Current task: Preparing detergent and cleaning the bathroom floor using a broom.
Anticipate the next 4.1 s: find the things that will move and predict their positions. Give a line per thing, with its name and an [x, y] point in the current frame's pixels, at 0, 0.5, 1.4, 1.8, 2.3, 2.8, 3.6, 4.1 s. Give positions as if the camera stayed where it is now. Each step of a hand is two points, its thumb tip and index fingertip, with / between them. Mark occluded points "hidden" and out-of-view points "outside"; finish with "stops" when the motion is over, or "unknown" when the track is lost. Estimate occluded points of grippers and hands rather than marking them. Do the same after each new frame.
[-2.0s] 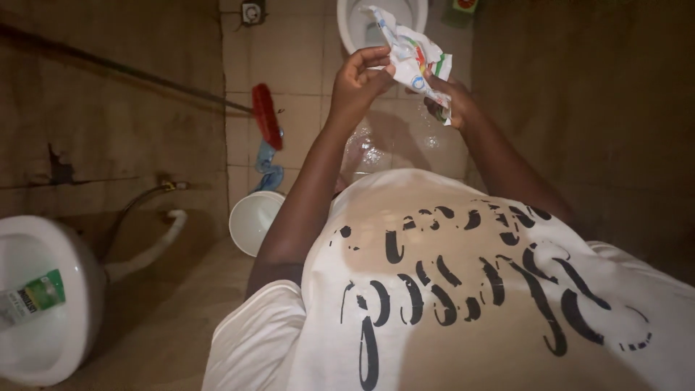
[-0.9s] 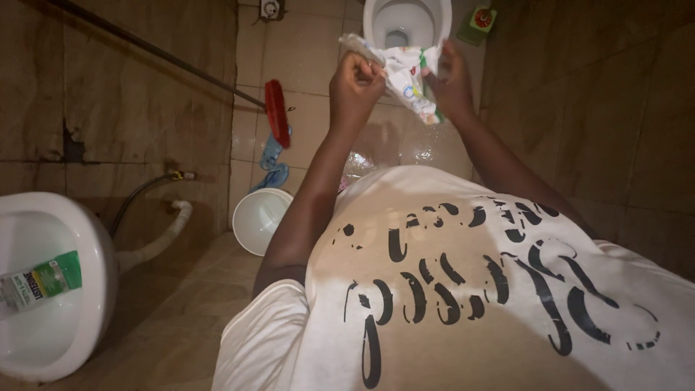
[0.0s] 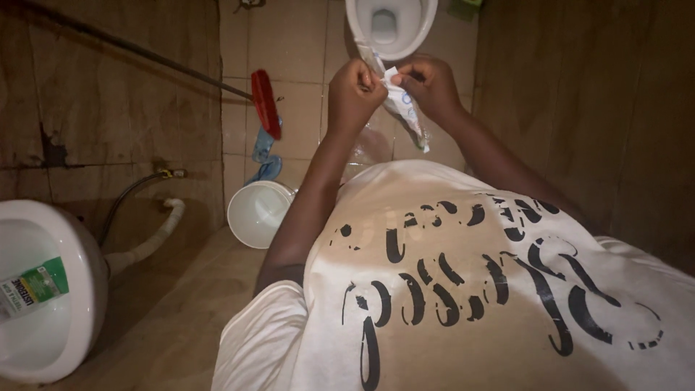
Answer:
white and green detergent packet: [395, 93] [391, 104] [386, 107] [382, 95] [363, 98] [359, 121] [373, 114] [376, 112]
left hand: [379, 81]/[365, 85] [387, 88]/[368, 89] [380, 88]/[363, 96] [379, 97]/[365, 102] [361, 106]/[350, 106] [354, 119]/[348, 119] [369, 117]/[366, 118] [376, 122]/[374, 122]
right hand: [396, 80]/[401, 79] [390, 95]/[404, 83] [386, 98]/[394, 82] [390, 95]/[390, 83] [370, 100]/[375, 95] [359, 115]/[364, 105] [374, 115]/[376, 105] [382, 118]/[383, 108]

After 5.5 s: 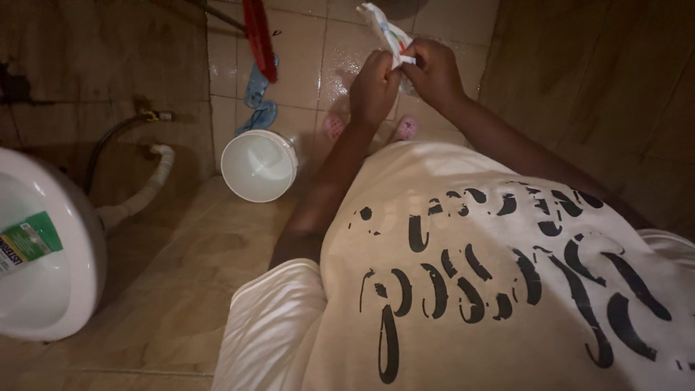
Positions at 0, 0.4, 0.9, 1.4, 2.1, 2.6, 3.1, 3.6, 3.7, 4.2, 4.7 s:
white and green detergent packet: [390, 39] [398, 36] [398, 50] [409, 54] [410, 79] [429, 51] [423, 61] [421, 76] [418, 77] [416, 83] [423, 97]
left hand: [396, 68]/[392, 64] [395, 67]/[388, 68] [399, 69]/[394, 54] [403, 70]/[399, 61] [405, 77]/[402, 76] [371, 84]/[371, 86] [412, 84]/[410, 79] [415, 87]/[409, 87] [415, 90]/[410, 87] [423, 87]/[421, 76] [421, 76]/[417, 73]
right hand: [403, 65]/[407, 57] [401, 68]/[404, 60] [404, 75]/[403, 69] [406, 72]/[417, 61] [414, 78]/[419, 68] [432, 82]/[430, 74] [420, 85]/[425, 77] [417, 91]/[421, 88] [416, 94]/[418, 91] [416, 96]/[415, 92] [427, 69]/[435, 61]

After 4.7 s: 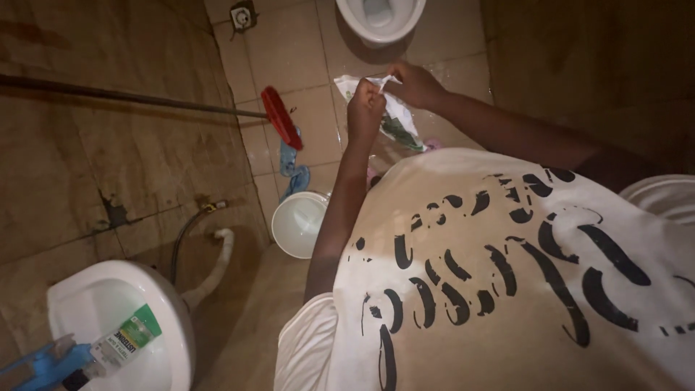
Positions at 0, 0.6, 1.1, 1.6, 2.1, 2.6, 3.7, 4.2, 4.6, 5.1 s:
white and green detergent packet: [391, 112] [378, 102] [377, 99] [377, 85] [384, 79] [409, 113] [321, 112] [290, 112] [232, 92] [188, 89]
left hand: [381, 95]/[377, 94] [384, 101]/[380, 100] [388, 104]/[380, 100] [387, 109]/[381, 99] [386, 109]/[382, 93] [350, 121]/[348, 111] [321, 123]/[316, 123] [280, 120]/[272, 115] [218, 100]/[206, 94] [182, 94]/[171, 85]
right hand: [385, 87]/[391, 77] [382, 100]/[386, 91] [390, 106]/[391, 96] [384, 109]/[382, 104] [387, 109]/[373, 98] [419, 90]/[414, 84] [326, 118]/[330, 90] [300, 105]/[298, 84] [245, 81]/[238, 64] [181, 85]/[184, 56]

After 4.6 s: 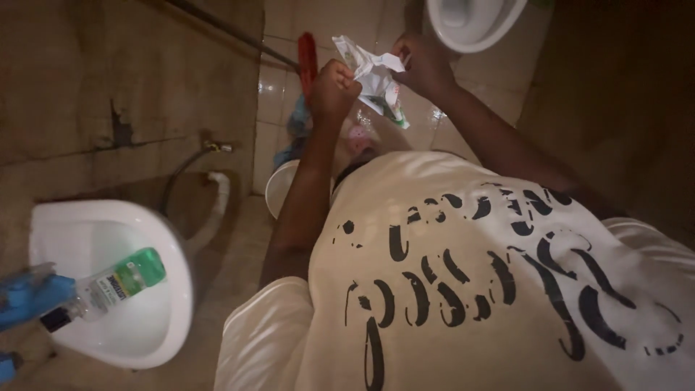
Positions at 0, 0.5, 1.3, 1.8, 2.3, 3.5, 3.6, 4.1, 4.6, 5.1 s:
white and green detergent packet: [376, 80] [331, 64] outside outside outside outside outside outside outside outside
left hand: [357, 84]/[349, 74] [318, 66]/[309, 54] outside outside outside outside outside outside outside outside
right hand: [392, 73]/[397, 55] [335, 60]/[345, 32] outside outside unknown

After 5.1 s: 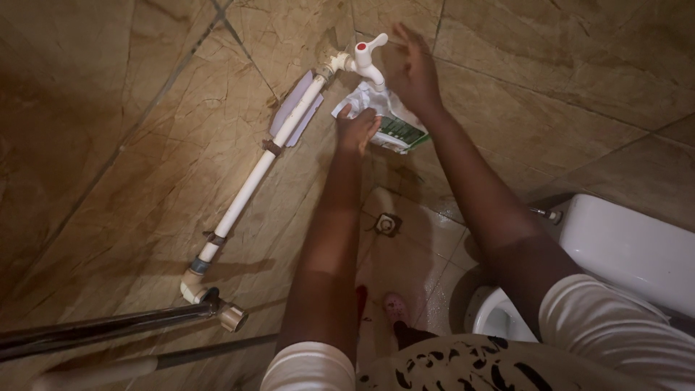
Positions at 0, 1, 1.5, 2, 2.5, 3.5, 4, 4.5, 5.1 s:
white and green detergent packet: [383, 118] [398, 136] [404, 169] [411, 177] [428, 230] [532, 285] [524, 311] [531, 308] [513, 326]
left hand: [372, 112]/[351, 106] [377, 181]/[359, 167] [360, 243]/[356, 233] [347, 265]/[347, 256] [377, 284]/[377, 275] [446, 333]/[441, 320] [457, 338]/[451, 326] [461, 344]/[455, 332] [462, 342]/[458, 330]
right hand: [394, 65]/[399, 23] [412, 156]/[418, 163] [415, 175]/[420, 180] [414, 193]/[421, 199] [438, 238]/[443, 244] [548, 303]/[543, 307] [540, 326]/[539, 329] [546, 331]/[538, 334] [529, 346]/[534, 359]

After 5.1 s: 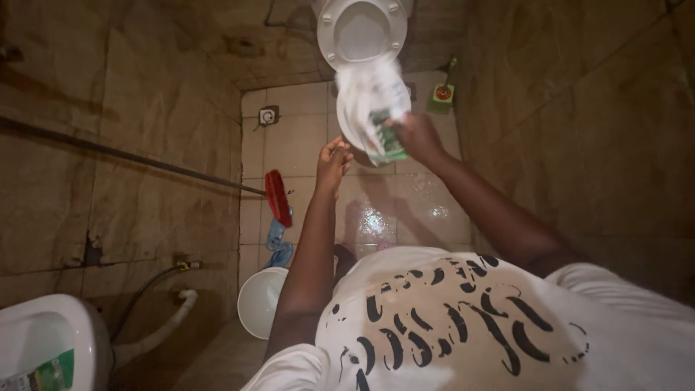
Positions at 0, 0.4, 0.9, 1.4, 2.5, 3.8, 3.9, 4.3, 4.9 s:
white and green detergent packet: [375, 111] [375, 122] [370, 118] [384, 100] [384, 113] [339, 109] [339, 106] [338, 97] [335, 93]
left hand: [342, 145]/[341, 139] [342, 140]/[341, 135] [341, 144]/[341, 139] [341, 146]/[340, 140] [340, 146]/[340, 142] [302, 113]/[307, 110] [302, 106]/[308, 104] [302, 89]/[308, 89] [300, 79]/[306, 78]
right hand: [388, 122]/[396, 133] [383, 132]/[388, 137] [385, 131]/[387, 136] [394, 115]/[394, 123] [393, 123]/[399, 129] [372, 106]/[373, 106] [372, 106]/[372, 106] [368, 103]/[369, 101] [365, 102]/[366, 102]

